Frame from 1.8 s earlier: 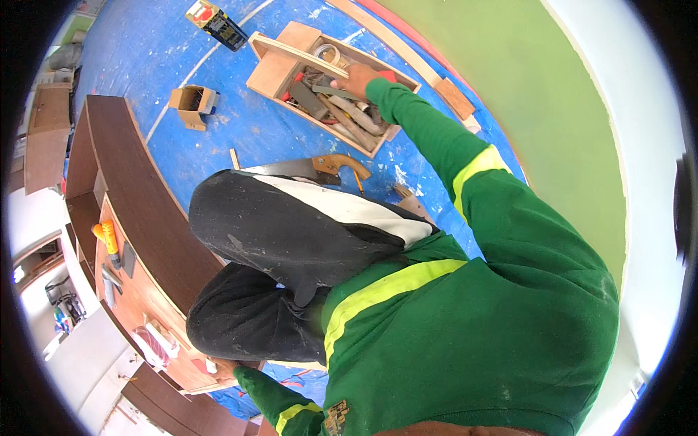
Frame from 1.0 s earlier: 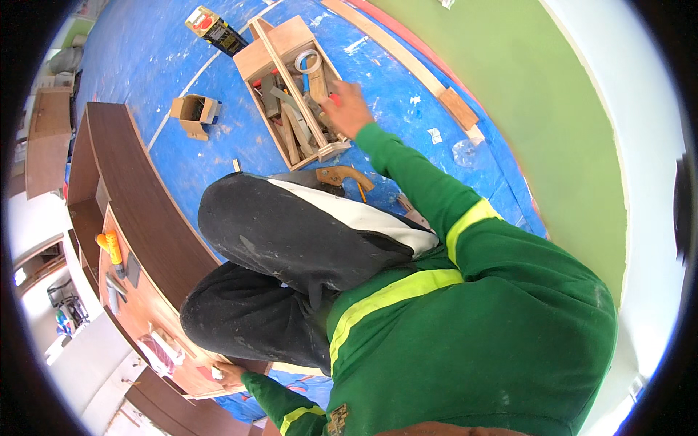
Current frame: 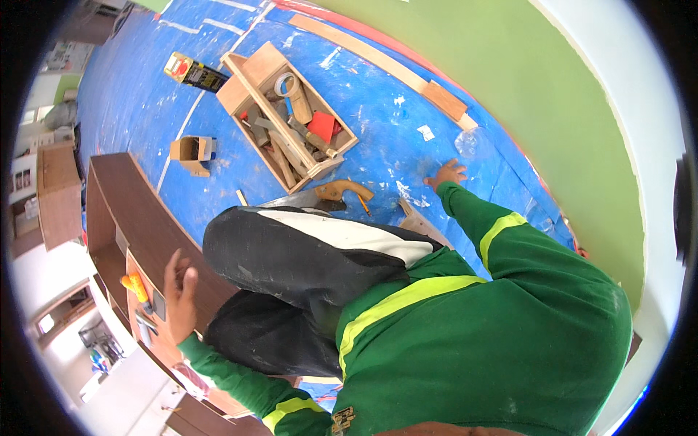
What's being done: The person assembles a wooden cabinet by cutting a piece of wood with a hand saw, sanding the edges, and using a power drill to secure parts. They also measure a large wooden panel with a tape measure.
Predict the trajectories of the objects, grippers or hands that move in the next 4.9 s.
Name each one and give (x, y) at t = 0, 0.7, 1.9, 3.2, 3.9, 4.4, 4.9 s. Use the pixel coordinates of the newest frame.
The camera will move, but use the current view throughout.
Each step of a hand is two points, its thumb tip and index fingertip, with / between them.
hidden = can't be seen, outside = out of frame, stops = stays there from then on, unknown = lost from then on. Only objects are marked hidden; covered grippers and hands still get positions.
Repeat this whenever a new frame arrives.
left hand: (192, 274)/(179, 257) (204, 257)/(193, 245) (215, 365)/(212, 338) (302, 429)/(249, 398) (328, 355)/(308, 316) (297, 325)/(285, 288) (250, 274)/(232, 241)
right hand: (423, 182)/(457, 161) (422, 184)/(455, 161) (417, 146)/(433, 131) (323, 135)/(330, 157) (525, 32)/(438, 106) (475, 68)/(451, 34) (104, 144)/(149, 71)

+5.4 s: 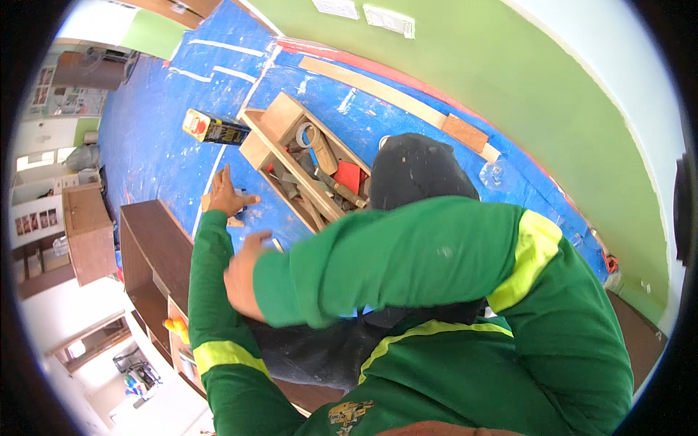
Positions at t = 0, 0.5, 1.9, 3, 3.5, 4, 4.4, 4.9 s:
left hand: (253, 203)/(222, 170) (270, 172)/(244, 137) (264, 169)/(248, 133) (258, 161)/(234, 140) (254, 152)/(254, 157) (260, 146)/(252, 145) stops
right hand: (256, 298)/(253, 284) (223, 294)/(220, 265) (206, 294)/(201, 264) (209, 298)/(198, 265) (226, 280)/(211, 259) (251, 258)/(220, 238) (245, 252)/(224, 238) (247, 253)/(227, 238)

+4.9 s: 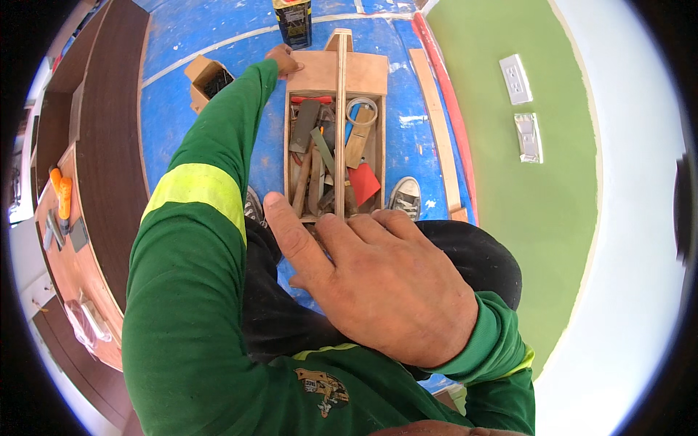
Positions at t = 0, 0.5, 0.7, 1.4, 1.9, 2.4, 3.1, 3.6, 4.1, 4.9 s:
left hand: (305, 64)/(292, 53) (307, 65)/(300, 53) (308, 66)/(300, 53) (310, 93)/(321, 45) (310, 71)/(309, 29) (338, 199)/(370, 128) (294, 284)/(300, 258) (291, 285)/(295, 268) (290, 281)/(294, 270) (287, 281)/(301, 262)
right hand: (319, 265)/(289, 208) (318, 255)/(291, 200) (316, 252)/(291, 199) (326, 257)/(305, 201) (310, 290)/(294, 234) outside (324, 291)/(320, 257) (325, 301)/(326, 279) (325, 305)/(326, 280) (325, 310)/(325, 280)

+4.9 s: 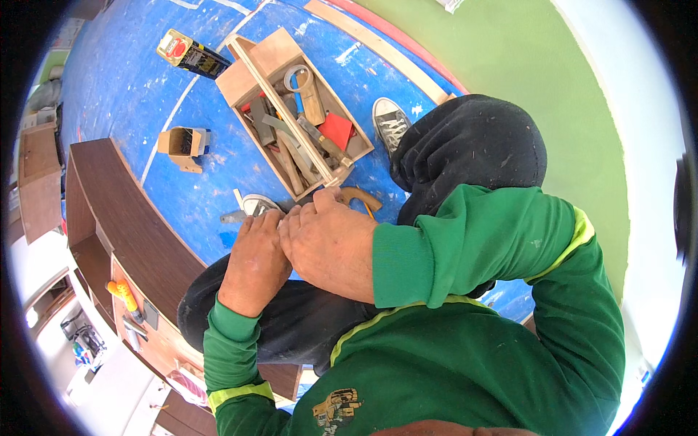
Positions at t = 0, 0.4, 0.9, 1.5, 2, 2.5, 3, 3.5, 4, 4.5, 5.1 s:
yellow cordless drill: (124, 295) (124, 295) (124, 295) (124, 295) (124, 295) (124, 295) (116, 287) (164, 331) (353, 313) (419, 61) (346, 80)
left hand: (287, 243)/(290, 221) (287, 245)/(292, 217) (293, 240)/(297, 209) (228, 218)/(210, 190) (178, 321)/(160, 318) (129, 280)/(110, 282) (114, 254)/(98, 245) (170, 343)/(155, 299) (255, 294)/(270, 240) (287, 158)/(256, 139) (324, 176)/(292, 151)
right hand: (323, 251)/(309, 223) (322, 255)/(308, 227) (327, 256)/(303, 228) (322, 209)/(294, 179) (412, 91)/(386, 41) (396, 97)/(384, 54) (346, 100)/(354, 46) (246, 292)/(150, 271) (314, 286)/(284, 193) outside outside

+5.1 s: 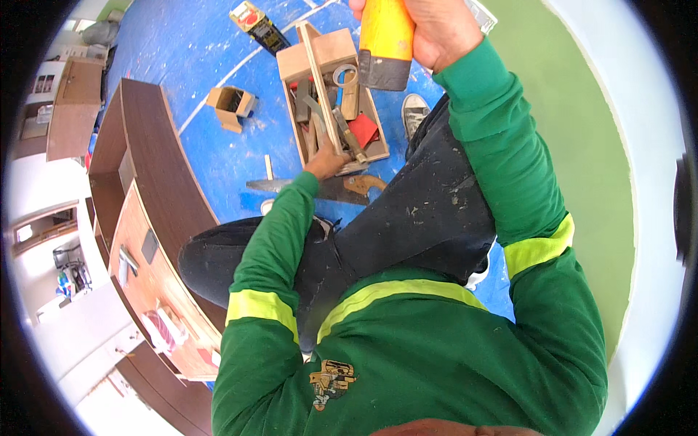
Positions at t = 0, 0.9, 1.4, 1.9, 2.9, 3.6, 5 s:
wooden toolbox with handle: (332, 100) (313, 117) (309, 110) stops
yellow cordless drill: (386, 31) (405, 24) (473, 21) (501, 40) (504, 47) (495, 47) (502, 49)
left hand: (351, 157)/(327, 131) (301, 180)/(289, 148) (341, 84)/(341, 88) (330, 73)/(333, 78) (338, 76)/(340, 80) stops

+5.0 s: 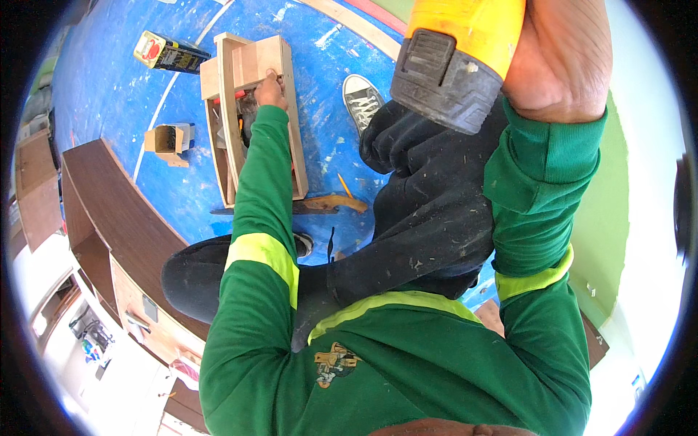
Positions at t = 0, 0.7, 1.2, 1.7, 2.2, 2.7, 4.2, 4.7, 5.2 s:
flat plywood toolbox lid: (246, 65) (249, 63) (250, 65) (245, 65) (250, 62) (281, 61) hidden hidden (364, 35)
yellow cordless drill: (467, 31) (455, 4) outside outside outside outside (399, 6) (381, 67) (369, 110)
left hand: (270, 69)/(274, 73) (278, 65)/(282, 70) (282, 63)/(283, 66) (292, 100)/(286, 104) (268, 70)/(272, 72) (300, 66)/(302, 66) (273, 383)/(274, 390) (276, 368)/(277, 375) (347, 346)/(335, 357)

